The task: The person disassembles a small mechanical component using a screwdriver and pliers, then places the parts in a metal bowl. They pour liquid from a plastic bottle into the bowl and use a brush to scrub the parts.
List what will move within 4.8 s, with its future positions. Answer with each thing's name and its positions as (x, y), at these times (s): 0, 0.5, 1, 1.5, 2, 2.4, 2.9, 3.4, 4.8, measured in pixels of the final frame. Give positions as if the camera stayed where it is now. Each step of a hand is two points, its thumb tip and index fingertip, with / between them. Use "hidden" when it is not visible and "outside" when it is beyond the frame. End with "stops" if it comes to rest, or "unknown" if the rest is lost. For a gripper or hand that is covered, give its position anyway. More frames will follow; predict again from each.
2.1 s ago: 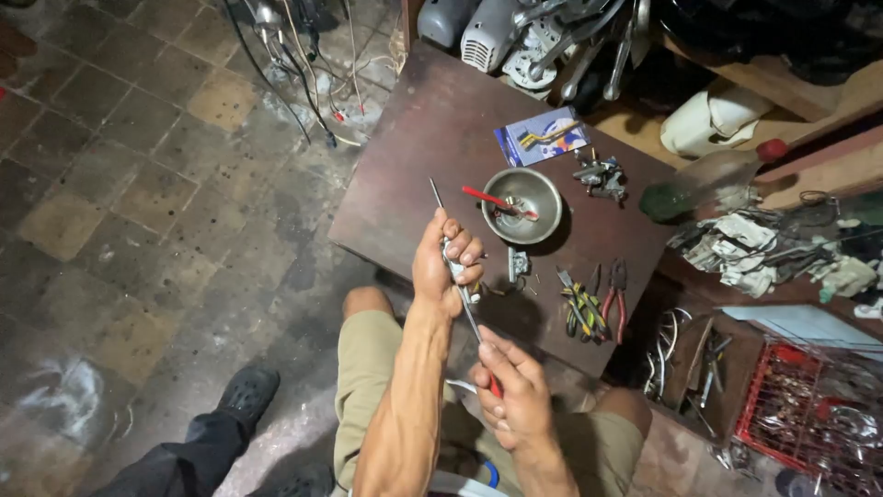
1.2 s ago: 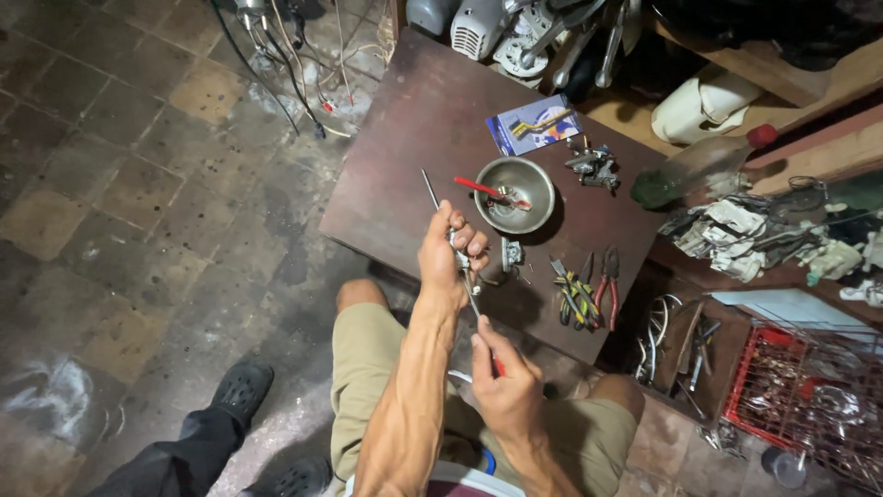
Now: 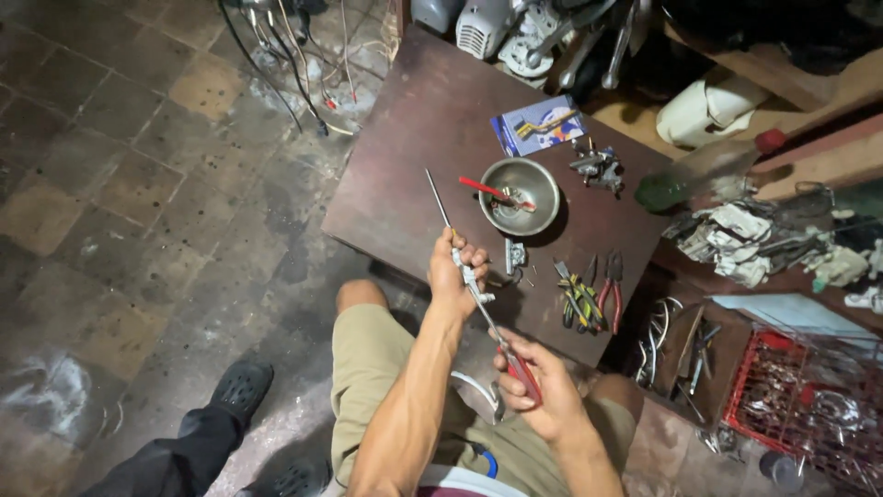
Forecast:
red-handled screwdriver: (506, 351) (502, 351) (502, 348) (496, 346) (507, 350) (499, 333) (506, 339) (516, 331) (539, 317)
small silver valve cap with stem: (480, 294) (482, 301) (474, 294) (479, 302) (483, 299) (481, 297) (486, 299) (494, 283) (503, 288)
left hand: (449, 228)/(458, 247) (455, 228)/(462, 248) (446, 229)/(452, 245) (452, 231)/(460, 251) (450, 234)/(459, 252) (446, 238)/(457, 252) (454, 243)/(462, 256) (461, 228)/(470, 242) (451, 245)/(476, 249)
right hand: (516, 347)/(493, 333) (502, 343)/(493, 328) (513, 350)/(494, 331) (492, 353)/(491, 332) (513, 339)/(490, 334) (496, 348)/(497, 322) (508, 340)/(501, 321) (521, 318)/(489, 318) (534, 328)/(546, 319)

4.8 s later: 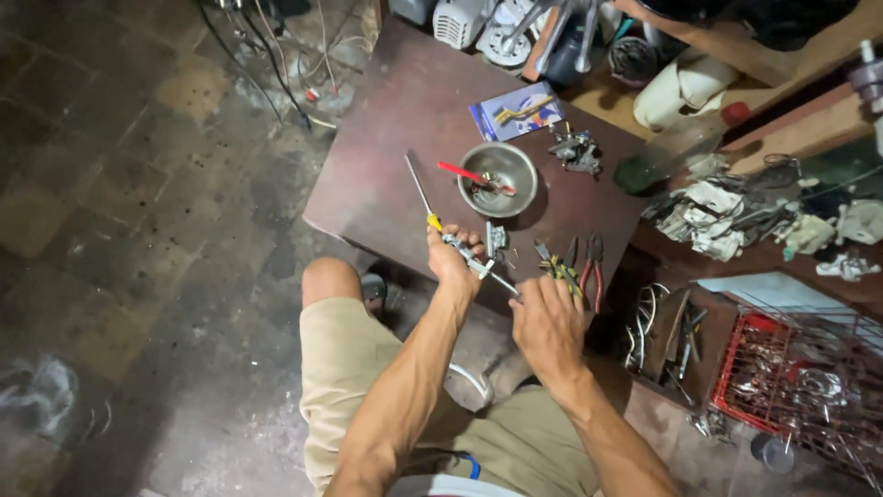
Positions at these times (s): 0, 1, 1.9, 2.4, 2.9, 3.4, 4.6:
red-handled screwdriver: (516, 291) (497, 271) (539, 268) (531, 267) (525, 262) (507, 257) (496, 262)
silver metal valve body: (457, 244) (455, 233) (457, 234) (454, 230) (454, 227) (450, 227) (446, 226)
small silver valve cap with stem: (483, 268) (483, 252) (485, 253) (483, 247) (482, 240) stops
left hand: (431, 227)/(455, 229) (432, 212)/(452, 218) (474, 224)/(460, 222) (465, 222)/(456, 220) (472, 225)/(455, 214) stops
right hand: (512, 303)/(522, 293) (486, 271)/(497, 273) (493, 253)/(500, 256) (488, 257)/(492, 253) (489, 247)/(484, 237) (479, 236)/(474, 219) (473, 225)/(474, 223)

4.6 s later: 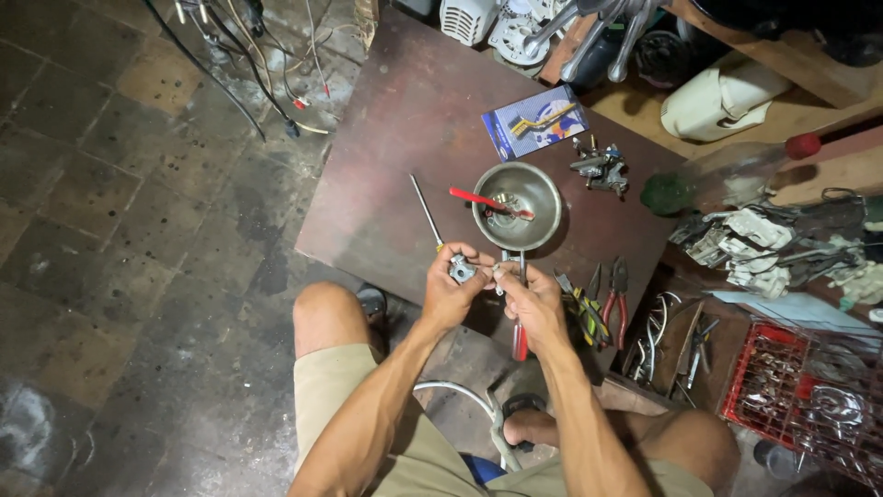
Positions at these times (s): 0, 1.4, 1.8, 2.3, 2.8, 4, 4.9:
red-handled screwdriver: (521, 315) (510, 315) (517, 328) (515, 335) (515, 334) (517, 327) (505, 325)
right hand: (495, 272)/(495, 268) (498, 286)/(495, 282) (507, 289)/(498, 282) (501, 290)/(490, 296) (499, 299)/(493, 292) (495, 282)/(495, 280) (487, 275)/(486, 272)

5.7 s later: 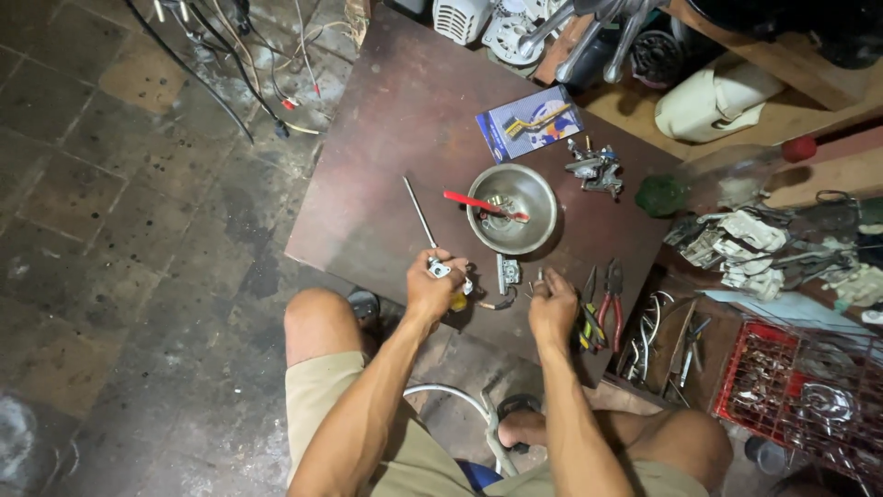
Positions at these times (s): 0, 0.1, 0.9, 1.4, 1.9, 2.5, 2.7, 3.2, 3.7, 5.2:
red-handled screwdriver: (542, 293) (546, 296) (583, 335) stops
silver metal valve body: (440, 269) (442, 270) (457, 286) (463, 283) (458, 275) (464, 259) stops
small silver valve cap with stem: (466, 284) (469, 286) (501, 304) (521, 295) (538, 284) hidden hidden hidden (541, 283) (541, 283)
metal igniter block with black wire: (508, 273) (508, 273) (508, 273) (508, 273) (508, 273) (510, 274) (513, 276) (536, 295) (508, 319) (489, 297)
left hand: (464, 271)/(448, 257) (465, 272)/(448, 258) (489, 295)/(474, 275) (491, 289)/(474, 272) (441, 252)/(455, 254) (460, 252)/(452, 246) (471, 262)/(461, 249) (469, 268)/(462, 254) (518, 308)/(515, 298) (470, 264)/(494, 255)
right hand: (538, 286)/(546, 273) (510, 293)/(523, 273) (508, 309)/(507, 285) (517, 302)/(523, 289) (541, 296)/(547, 279) (507, 279)/(520, 273) (515, 280)/(522, 276) (545, 301)/(533, 301) (521, 307)/(512, 300) (538, 298)/(542, 276)

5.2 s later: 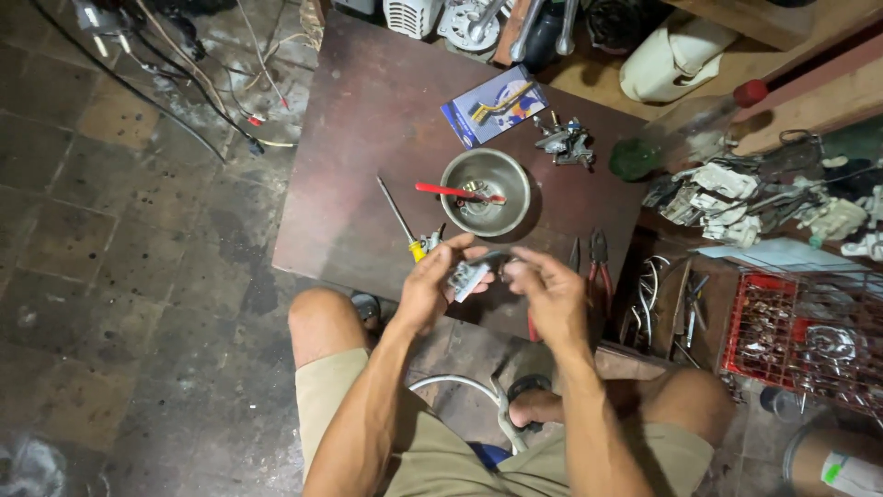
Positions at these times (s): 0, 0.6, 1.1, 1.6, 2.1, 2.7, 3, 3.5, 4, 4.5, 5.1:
metal igniter block with black wire: (468, 277) (477, 274) (487, 277) (485, 295) (481, 302) (497, 322) (499, 318) (494, 312) (502, 289) (490, 269) (492, 258)
left hand: (447, 248)/(472, 237) (462, 275)/(469, 228) (480, 283)/(479, 233) (476, 292)/(491, 259) (512, 310)/(516, 300) (511, 294)/(516, 310) (517, 303)/(520, 310) (500, 283)/(506, 293) (480, 258)/(511, 261) (466, 260)/(479, 246) (485, 270)/(478, 237)
right hand: (517, 273)/(518, 251) (539, 268)/(532, 249) (518, 287)/(521, 265) (533, 278)/(527, 267) (529, 293)/(523, 283) (528, 286)/(526, 285) (529, 293)/(525, 289) (523, 287)/(521, 275) (550, 273)/(549, 260) (488, 300)/(507, 276) (489, 290)/(501, 265)

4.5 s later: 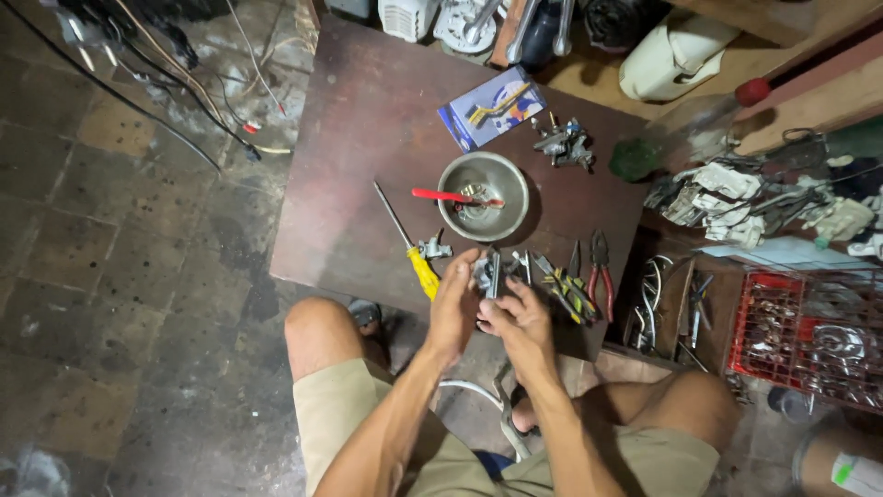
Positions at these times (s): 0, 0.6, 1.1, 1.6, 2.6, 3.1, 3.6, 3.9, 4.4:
metal igniter block with black wire: (488, 275) (489, 265) (428, 271) (451, 272) (458, 295) (460, 297) (465, 304) (471, 310) (479, 309)
red-handled pliers: (600, 269) (600, 269) (600, 269) (610, 273) (498, 345) (492, 352) (495, 363) (502, 370) (504, 374)
left hand: (464, 266)/(477, 252) (483, 277)/(475, 244) (412, 250)/(439, 253) (457, 258)/(460, 251) (485, 318)/(479, 288) (482, 323)/(476, 300) (482, 335)/(481, 312) (486, 343)/(486, 321) (494, 343)/(494, 320)
right hand: (487, 306)/(506, 281) (487, 296)/(499, 271) (607, 271)/(619, 258) (602, 293)/(610, 283) (512, 375)/(494, 348) (499, 378)/(474, 360) (497, 377)/(484, 403) (503, 382)/(494, 410) (508, 393)/(478, 410)

